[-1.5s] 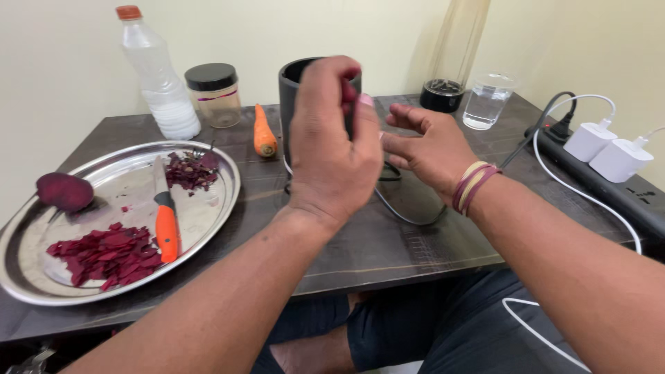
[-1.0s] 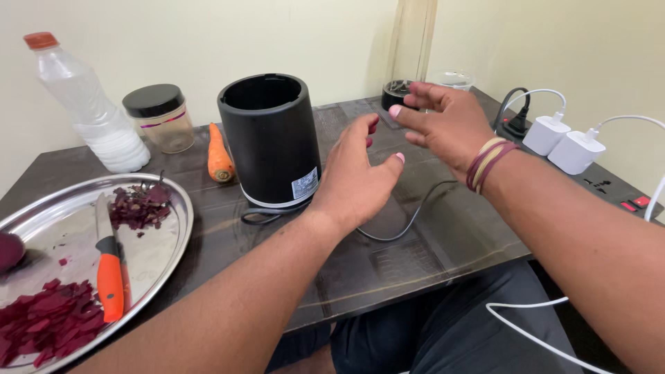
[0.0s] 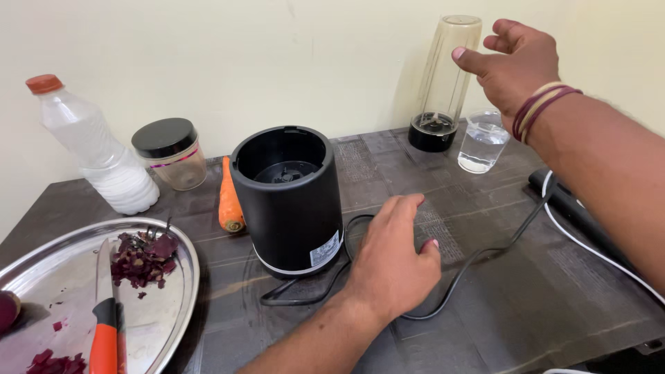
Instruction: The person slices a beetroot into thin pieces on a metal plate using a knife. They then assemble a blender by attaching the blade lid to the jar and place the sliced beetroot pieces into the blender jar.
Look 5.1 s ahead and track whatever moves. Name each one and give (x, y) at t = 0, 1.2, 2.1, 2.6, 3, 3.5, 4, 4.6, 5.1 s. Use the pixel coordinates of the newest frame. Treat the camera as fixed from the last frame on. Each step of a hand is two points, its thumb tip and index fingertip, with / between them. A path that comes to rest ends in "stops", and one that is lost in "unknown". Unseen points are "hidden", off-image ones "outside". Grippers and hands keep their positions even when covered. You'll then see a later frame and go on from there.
clear plastic blender jar: (447, 71) (433, 80) (406, 121) (404, 138) (403, 141) (404, 136) (409, 131) (416, 135) (424, 123)
black blade lid: (432, 133) (421, 142) (394, 191) (394, 214) (394, 214) (394, 214) (394, 214) (399, 219) (386, 206)
left hand: (432, 242)/(416, 196) (432, 242)/(416, 198) (430, 259)/(412, 205) (415, 278)/(397, 221) (402, 303)/(386, 242) (398, 317)/(383, 261) (396, 308)/(376, 254) (392, 303)/(372, 252) (387, 300)/(365, 253)
right hand: (458, 56)/(497, 27) (428, 67)/(456, 65) (400, 112)/(421, 83) (397, 136)/(420, 99) (395, 137)/(420, 96) (383, 169)/(433, 113) (390, 179)/(438, 128) (390, 178)/(435, 137) (407, 137)/(454, 113)

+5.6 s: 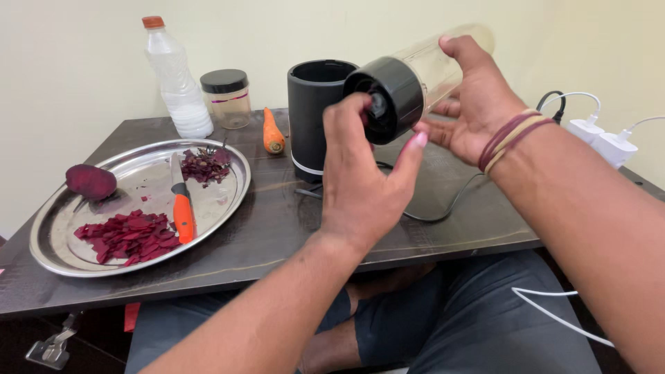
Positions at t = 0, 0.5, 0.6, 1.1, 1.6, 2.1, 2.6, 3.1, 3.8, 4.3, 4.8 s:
clear plastic blender jar: (442, 64) (430, 115) (426, 120) (410, 137) (413, 154) (392, 156) (374, 159) (410, 157) (397, 156) (400, 153) (400, 160)
black blade lid: (383, 100) (410, 58) (408, 57) (390, 40) (371, 77) (344, 101) (322, 118) (369, 113) (353, 122) (355, 127) (351, 147)
left hand: (420, 140)/(368, 99) (450, 94)/outside (445, 90)/outside (419, 27)/(391, 56) (407, 74)/(385, 42) (370, 91)/(350, 90) (345, 101)/(316, 115) (395, 145)/(394, 54) (378, 99)/(331, 100) (386, 112)/(340, 72) (364, 193)/(379, 108)
right hand: (449, 44)/(450, 82) (430, 74)/(397, 109) (449, 83)/(398, 142) (404, 82)/(408, 73) (384, 175)/(384, 129) (369, 193)/(372, 128) (361, 199)/(366, 120) (378, 183)/(401, 99) (372, 193)/(383, 107) (381, 192)/(390, 122) (376, 194)/(383, 114)

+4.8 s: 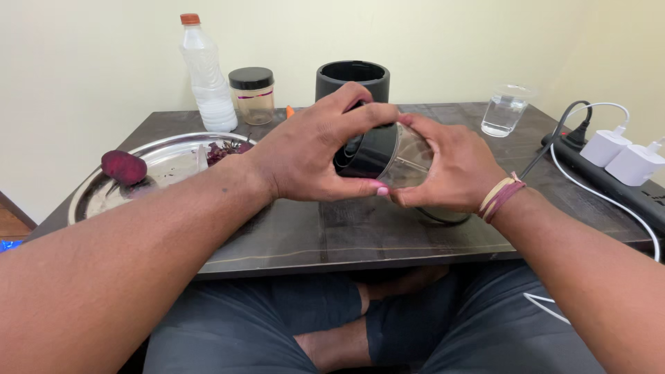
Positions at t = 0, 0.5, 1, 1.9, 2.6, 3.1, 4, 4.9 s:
clear plastic blender jar: (416, 164) (407, 159) (410, 162) (405, 169) (404, 168) (415, 157) (399, 167) (408, 166)
black blade lid: (369, 149) (363, 147) (367, 152) (364, 147) (355, 154) (371, 137) (351, 154) (362, 150)
left hand: (380, 193)/(400, 112) (403, 122)/(359, 119) (386, 203)/(389, 108) (407, 148)/(361, 95) (399, 152)/(363, 136) (368, 199)/(388, 82) (390, 150)/(366, 155) (367, 195)/(377, 117)
right hand: (390, 196)/(401, 118) (386, 194)/(402, 131) (382, 206)/(398, 119) (383, 202)/(394, 125) (379, 200)/(387, 121) (394, 194)/(406, 114) (383, 201)/(391, 124) (387, 203)/(391, 127)

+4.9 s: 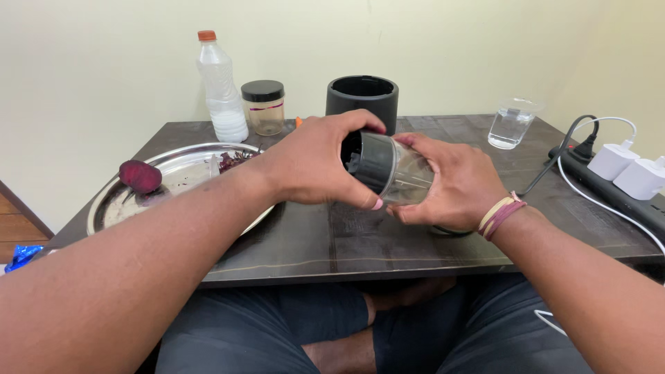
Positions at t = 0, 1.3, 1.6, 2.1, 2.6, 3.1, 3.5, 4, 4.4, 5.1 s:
clear plastic blender jar: (414, 177) (423, 168) (425, 156) (431, 153) (437, 148) (447, 150) (461, 139) (501, 122) (515, 108) (490, 99)
black blade lid: (369, 161) (361, 153) (358, 141) (366, 146) (373, 145) (383, 140) (368, 137) (424, 180) (452, 196) (454, 190)
left hand: (374, 205)/(383, 130) (388, 174)/(372, 135) (392, 153)/(368, 124) (390, 149)/(370, 126) (394, 143)/(379, 126) (402, 137)/(386, 106) (389, 134)/(375, 105) (434, 207)/(389, 173) (454, 222)/(420, 190) (466, 188)/(417, 119)
right hand: (393, 213)/(397, 139) (402, 202)/(409, 129) (403, 191)/(416, 122) (407, 188)/(417, 120) (420, 185)/(424, 117) (426, 186)/(427, 119) (438, 168)/(453, 107) (471, 125)/(490, 84) (482, 110)/(506, 65) (471, 84)/(496, 37)

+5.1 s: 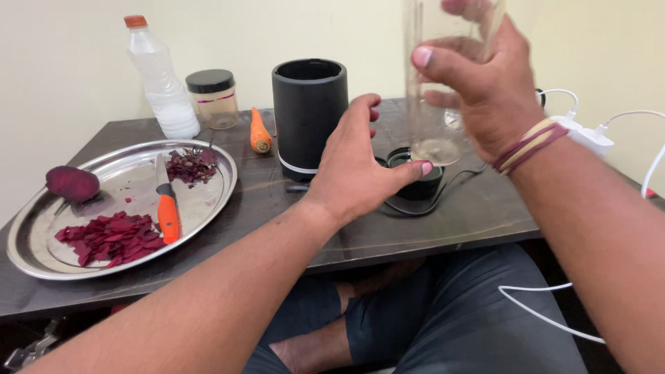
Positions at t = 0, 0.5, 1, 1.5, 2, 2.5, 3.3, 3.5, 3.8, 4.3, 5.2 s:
clear plastic blender jar: (445, 73) (336, 89) (235, 117) (246, 126) (265, 134) (266, 129) (260, 130) (257, 131) (264, 128) (262, 132) (267, 123)
left hand: (427, 168)/(375, 99) (362, 168)/(324, 85) (276, 169)/(230, 111) (280, 181)/(243, 120) (298, 187)/(253, 134) (299, 189)/(256, 142) (301, 185)/(255, 145) (304, 185)/(250, 143) (304, 190)/(252, 144) (289, 193)/(256, 134) (304, 191)/(255, 134)
right hand: (422, 57)/(447, 5) (310, 96)/(338, 42) (297, 196)/(302, 166) (305, 211)/(303, 191) (306, 213)/(305, 195) (324, 209)/(323, 199) (267, 110)/(296, 67) (235, 124)/(291, 58) (238, 137)/(302, 62) (250, 129)/(283, 64) (237, 146)/(283, 104)

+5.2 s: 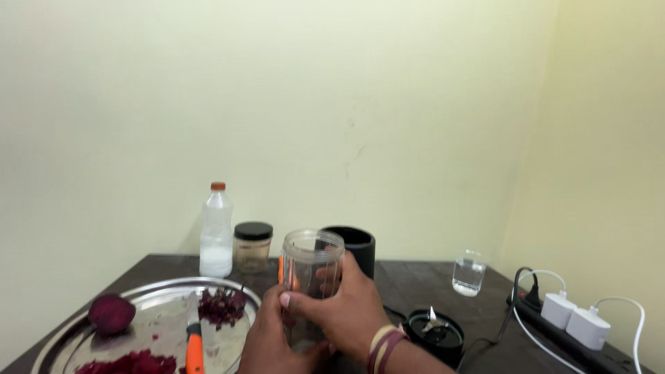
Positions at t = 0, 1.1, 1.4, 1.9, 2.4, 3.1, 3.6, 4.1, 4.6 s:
round metal plate with beetroot and knife: (151, 341) (151, 341) (151, 341) (151, 341) (151, 341) (151, 341) (182, 337) (184, 343) (177, 316)
left hand: (330, 345)/(293, 283) (338, 345)/(306, 294) (338, 346)/(304, 292) (336, 347)/(305, 293) (325, 348)/(278, 296) (178, 308)/(157, 276) (85, 342)/(75, 332) (86, 342)/(79, 349) (62, 309)/(67, 308)
right hand: (289, 299)/(325, 265) (293, 303)/(342, 267) (297, 302)/(340, 273) (301, 300)/(351, 252) (306, 278)/(347, 230) (236, 348)/(264, 322) (237, 355)/(239, 365) (250, 358)/(248, 362) (250, 333)/(245, 325)

